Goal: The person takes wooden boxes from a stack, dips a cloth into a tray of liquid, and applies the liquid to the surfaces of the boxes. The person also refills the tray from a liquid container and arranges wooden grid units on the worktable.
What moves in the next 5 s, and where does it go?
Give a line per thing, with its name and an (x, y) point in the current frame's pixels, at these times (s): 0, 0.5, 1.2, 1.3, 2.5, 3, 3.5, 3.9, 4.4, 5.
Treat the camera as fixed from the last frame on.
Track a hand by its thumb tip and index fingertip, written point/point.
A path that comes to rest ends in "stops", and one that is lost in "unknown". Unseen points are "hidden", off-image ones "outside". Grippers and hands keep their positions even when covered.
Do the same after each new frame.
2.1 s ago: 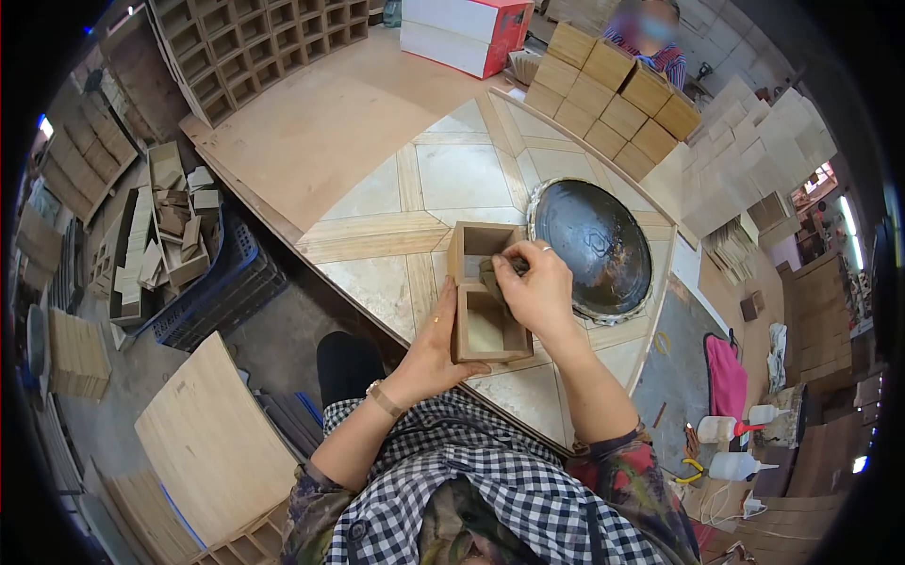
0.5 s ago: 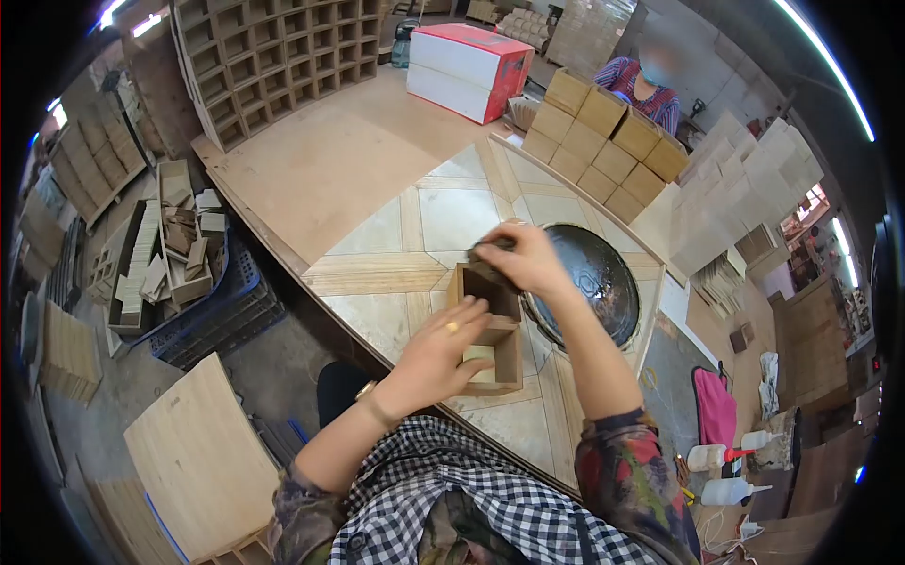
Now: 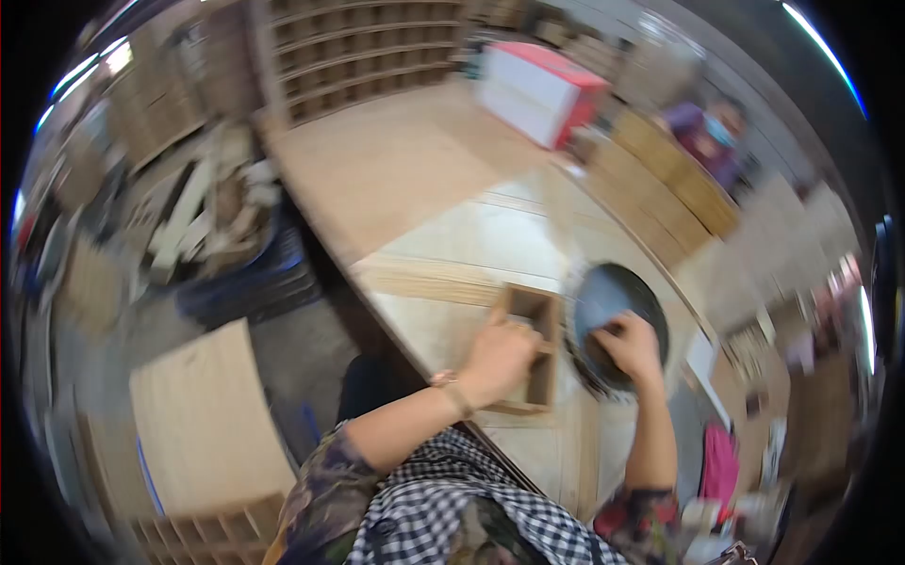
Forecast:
pair of open wooden boxes: (523, 349) (256, 477) hidden hidden (418, 367) (482, 361) (486, 362) (487, 364) (488, 368) (488, 372)
dark olive cloth: (605, 339) (396, 338) (385, 338) (382, 337) (619, 343) (638, 318) (644, 319) (537, 341) (550, 328) (531, 311)
left hand: (521, 359)/(527, 351) (266, 479)/(251, 478) unknown
right hand: (598, 334)/(606, 330) (386, 335)/(386, 328) (386, 337)/(386, 327) (386, 337)/(386, 326) (626, 331)/(632, 330) (647, 307)/(651, 314) (648, 303)/(647, 304) (542, 329)/(548, 331) (552, 316)/(560, 317) (531, 298)/(536, 301)

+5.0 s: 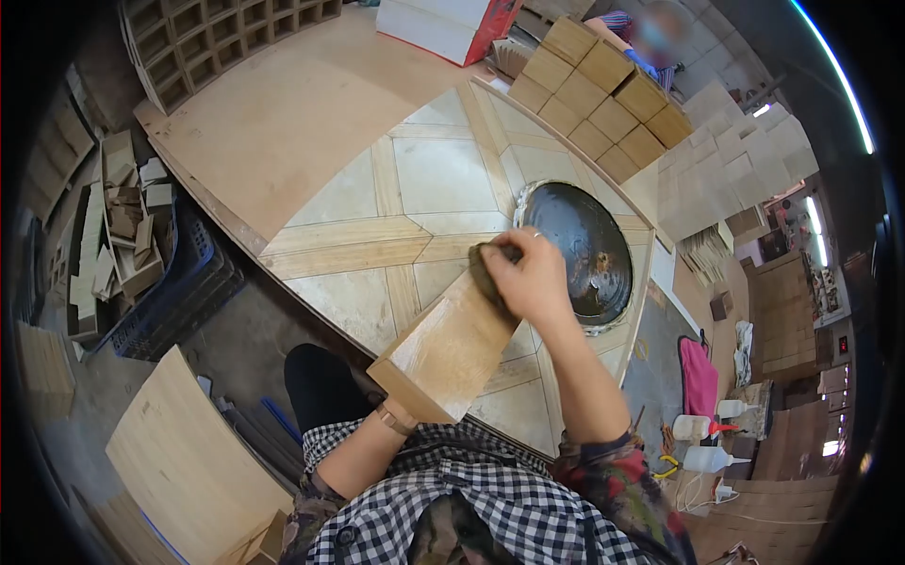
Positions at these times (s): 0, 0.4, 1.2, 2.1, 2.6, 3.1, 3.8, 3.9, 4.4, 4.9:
pair of open wooden boxes: (447, 343) (450, 339) (451, 338) (442, 327) (445, 322) (470, 309) (509, 349) (507, 344) (502, 329) (495, 331)
dark olive cloth: (486, 270) (498, 260) (439, 398) (453, 417) (431, 410) (573, 349) (523, 431) (515, 424) (556, 420) (571, 402)
left hand: (437, 348)/(463, 328) (427, 334)/(459, 320) (451, 358)/(475, 329) (467, 368)/(480, 328) (451, 348)/(472, 318) (429, 290)/(456, 280) (483, 327)/(480, 286) (480, 323)/(475, 288) (473, 312)/(481, 305) (482, 357)/(480, 314)
right hand: (484, 256)/(490, 255) (494, 238)/(501, 237) (440, 403)/(445, 390) (452, 424)/(457, 418) (427, 426)/(432, 416) (567, 342)/(575, 332) (513, 440)/(517, 434) (506, 434)/(511, 425) (550, 417)/(563, 409) (562, 404)/(576, 396)

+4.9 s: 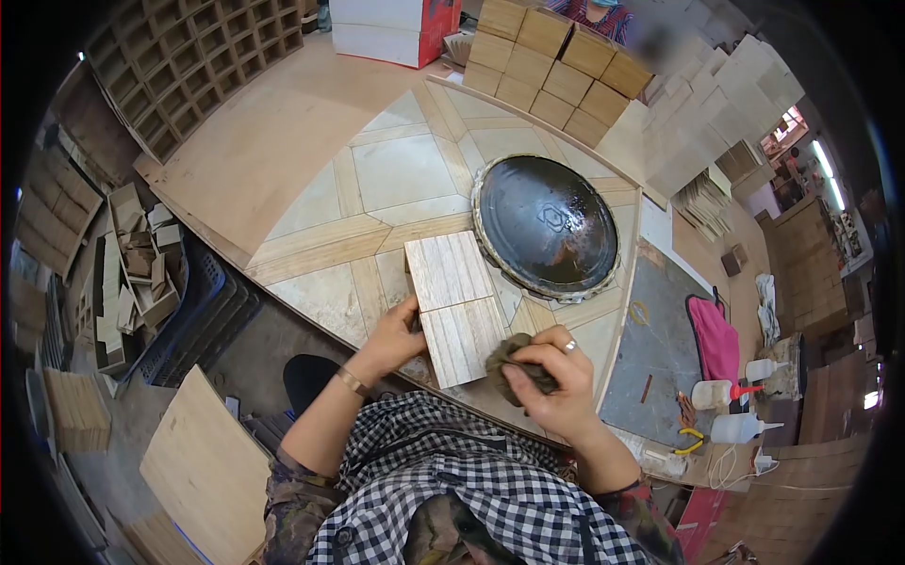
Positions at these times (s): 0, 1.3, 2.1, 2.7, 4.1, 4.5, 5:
dark olive cloth: (516, 366) (442, 230) (415, 335) (437, 257) (465, 331) (445, 242) (534, 366)
right hand: (507, 369)/(518, 359) (441, 221)/(452, 218) (417, 333)/(423, 323) (436, 246)/(447, 240) (456, 336)/(469, 322) (438, 221)/(451, 220) (525, 364)/(534, 358)

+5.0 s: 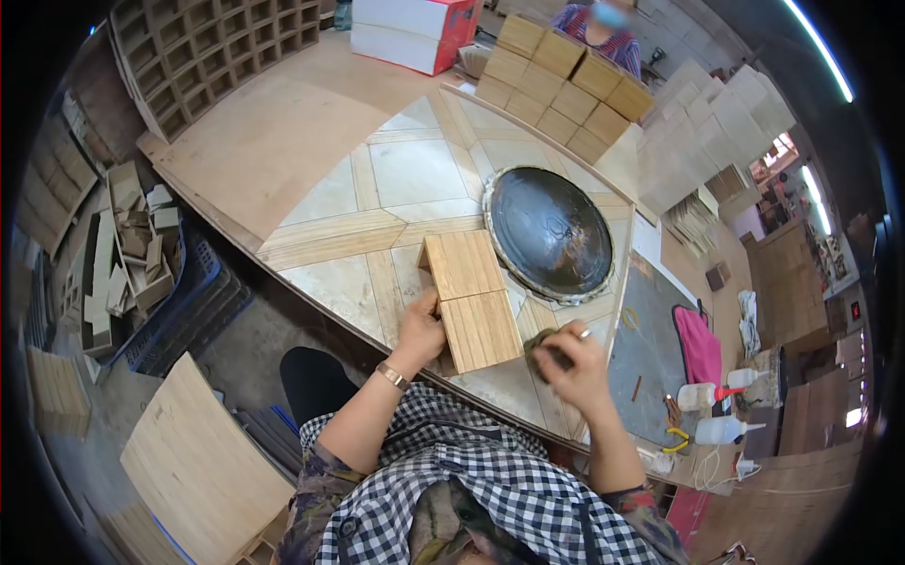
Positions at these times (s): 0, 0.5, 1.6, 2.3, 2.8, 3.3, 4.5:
pair of open wooden boxes: (470, 299) (385, 334) (435, 301) (437, 299) (433, 303) (434, 300) (430, 296)
dark olive cloth: (546, 355) (548, 300) (499, 224) (513, 389) (398, 252) (487, 278) (499, 226)
left hand: (458, 312)/(457, 296) (337, 340)/(369, 307) (443, 305)/(453, 290) (428, 306)/(417, 292) (458, 378)/(387, 304) (462, 374)/(395, 302) (433, 298)/(437, 292)
right hand: (537, 353)/(546, 347) (541, 283)/(544, 281) (491, 207)/(495, 200) (504, 401)/(505, 388) (383, 241)/(393, 236) (475, 267)/(481, 259) (490, 212)/(497, 208)

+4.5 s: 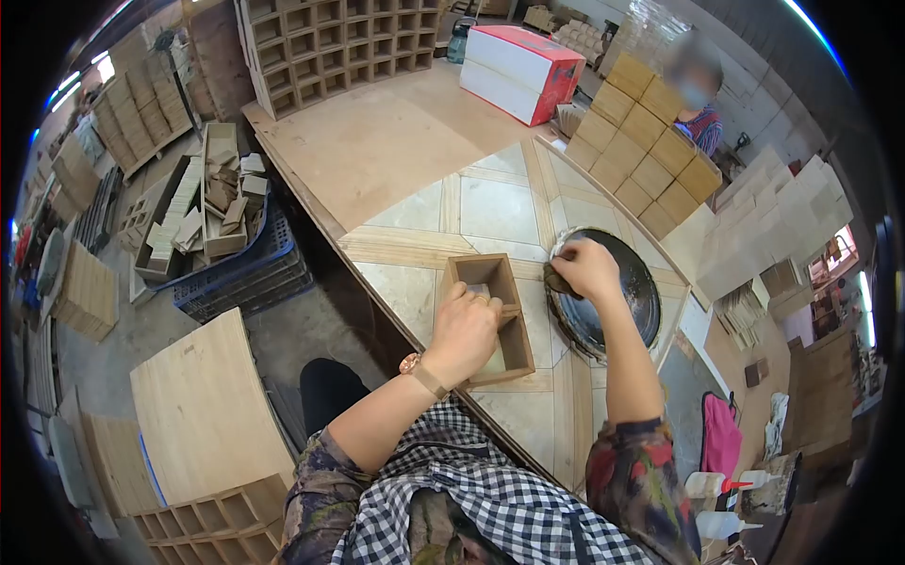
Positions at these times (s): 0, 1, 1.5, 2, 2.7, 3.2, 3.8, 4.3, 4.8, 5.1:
dark olive cloth: (560, 274) (377, 338) (377, 340) (377, 343) (411, 369) (561, 430) (634, 436) (640, 446) (654, 397) (647, 420)
right hand: (555, 260)/(562, 258) (365, 354)/(361, 344) (365, 353)/(362, 344) (364, 356)/(364, 347) (407, 372)/(404, 360) (571, 414)/(568, 417) (634, 434)/(642, 434) (642, 444)/(650, 446) (656, 401)/(658, 397) (639, 403)/(643, 400)

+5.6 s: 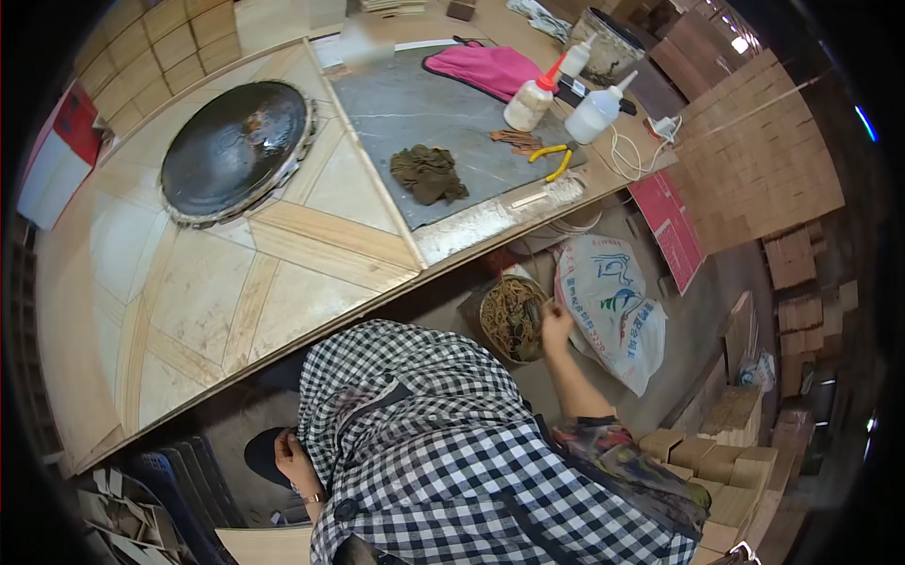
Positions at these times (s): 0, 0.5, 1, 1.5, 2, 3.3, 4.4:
left hand: (289, 435)/(289, 430) (289, 447)/(289, 441) (288, 478)/(282, 473) (257, 491)/(253, 484) (183, 508)/(188, 511) unknown
right hand: (546, 304)/(546, 308) (533, 348)/(536, 349) (398, 357)/(389, 357) (163, 476)/(153, 463) (97, 381)/(100, 369) unknown

